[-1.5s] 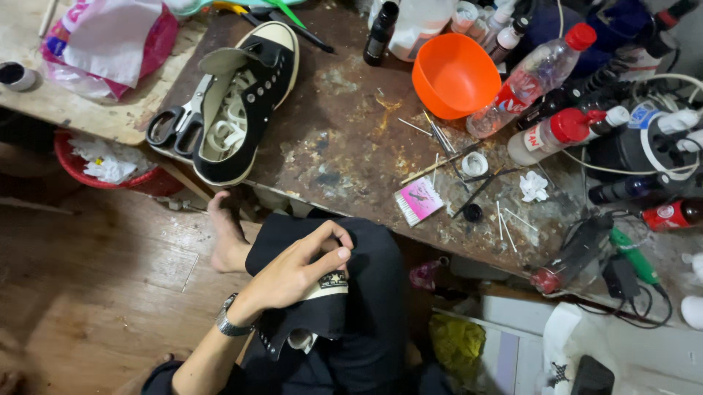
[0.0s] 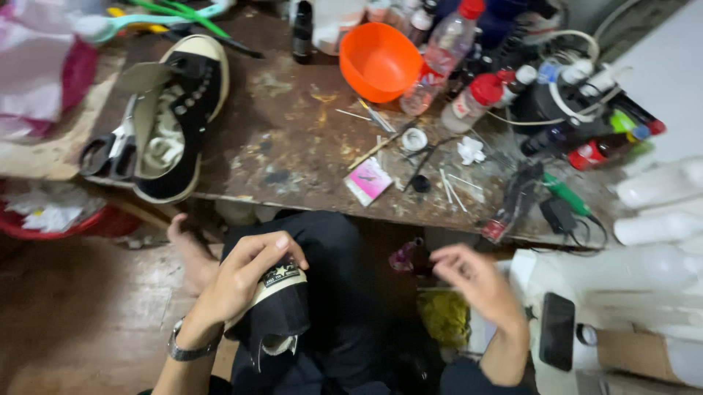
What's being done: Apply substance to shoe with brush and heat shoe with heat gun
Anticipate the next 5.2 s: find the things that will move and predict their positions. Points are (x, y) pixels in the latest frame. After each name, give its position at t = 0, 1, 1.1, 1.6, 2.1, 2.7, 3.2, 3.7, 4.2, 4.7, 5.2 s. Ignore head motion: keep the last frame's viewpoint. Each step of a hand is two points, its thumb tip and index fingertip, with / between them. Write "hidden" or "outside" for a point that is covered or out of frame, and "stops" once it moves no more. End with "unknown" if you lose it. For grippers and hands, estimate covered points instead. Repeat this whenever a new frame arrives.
black canvas sneaker: (275, 305) (286, 270) (285, 271) (304, 267) (308, 262) (311, 263) (304, 267) stops
thin black paintbrush: (420, 167) (439, 151) (443, 156) (471, 191) (464, 192) (448, 260) (402, 268) stops
left hand: (289, 237)/(303, 270) (303, 210)/(315, 245) (303, 210)/(314, 243) (315, 214)/(325, 245) stops
right hand: (439, 268)/(431, 259) (451, 155)/(442, 145) (464, 140)/(464, 132) (467, 188)/(475, 187) (454, 186)/(458, 188) (430, 251)/(439, 252) (379, 262)/(394, 262) (375, 262)/(391, 262) stops

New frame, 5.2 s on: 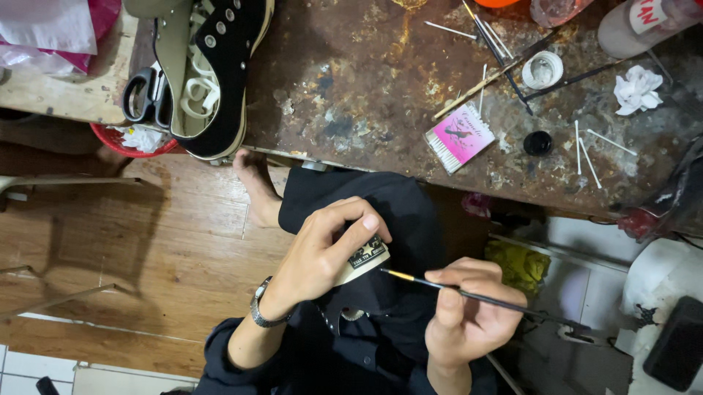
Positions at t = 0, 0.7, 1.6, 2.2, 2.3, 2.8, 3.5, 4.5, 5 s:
thin black paintbrush: (489, 300) (485, 293) (487, 298) (488, 307) (487, 308) (490, 319) (492, 317) (490, 339) (567, 270)
right hand: (447, 290)/(473, 287) (451, 284)/(473, 285) (448, 286)/(474, 288) (445, 289)/(472, 290) (449, 293)/(475, 294) (445, 310)/(473, 304) (444, 306)/(474, 301) (441, 322)/(462, 318) (568, 263)/(579, 281)

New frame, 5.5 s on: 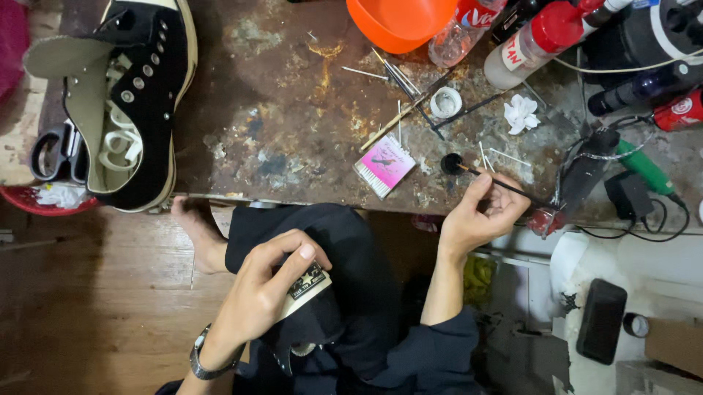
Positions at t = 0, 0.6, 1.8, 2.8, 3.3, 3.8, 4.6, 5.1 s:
thin black paintbrush: (505, 185) (456, 324) (419, 342) (414, 334) (409, 334) (410, 330) (416, 342) (421, 335)
right hand: (493, 178)/(498, 182) (451, 313)/(469, 313) (382, 334)/(407, 327) (376, 324)/(401, 320) (369, 325)/(394, 323) (373, 322)/(398, 319) (376, 332)/(398, 327) (375, 325)/(398, 321)

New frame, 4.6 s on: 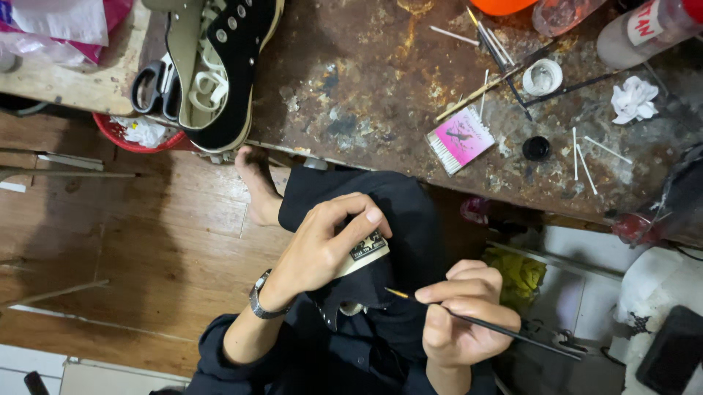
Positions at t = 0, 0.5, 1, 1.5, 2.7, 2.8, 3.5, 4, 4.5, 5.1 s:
black canvas sneaker: (355, 276) (354, 276) (353, 275) (353, 276) (333, 281) (308, 280) (167, 361) outside outside outside
thin black paintbrush: (482, 323) (489, 317) (481, 298) (484, 307) (556, 303) (587, 299) (563, 265) outside outside outside
left hand: (379, 209)/(385, 239) (379, 209)/(384, 239) (379, 209)/(385, 238) (378, 209)/(384, 238) (363, 207)/(371, 243) (342, 202)/(355, 240) (130, 258)/(210, 293) (127, 384)/(207, 354) (171, 373)/(232, 352) (183, 363)/(239, 343)
right hand: (439, 304)/(462, 304) (439, 297)/(463, 298) (440, 286)/(464, 286) (442, 294)/(466, 292) (526, 295)/(547, 295) (555, 292)/(580, 290) (575, 267)/(600, 255) outside outside outside

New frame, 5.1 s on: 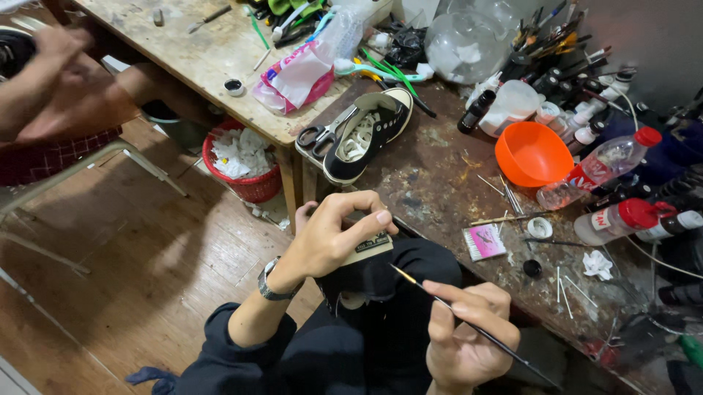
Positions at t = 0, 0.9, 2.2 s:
black canvas sneaker: (357, 269) (353, 261) (383, 202)
thin black paintbrush: (475, 326) (465, 327) (541, 363)
left hand: (391, 212)/(389, 236) (380, 200)/(382, 227) (316, 213)/(335, 186)
right hand: (438, 298)/(460, 310) (436, 313)/(456, 315) (541, 348)/(539, 350)

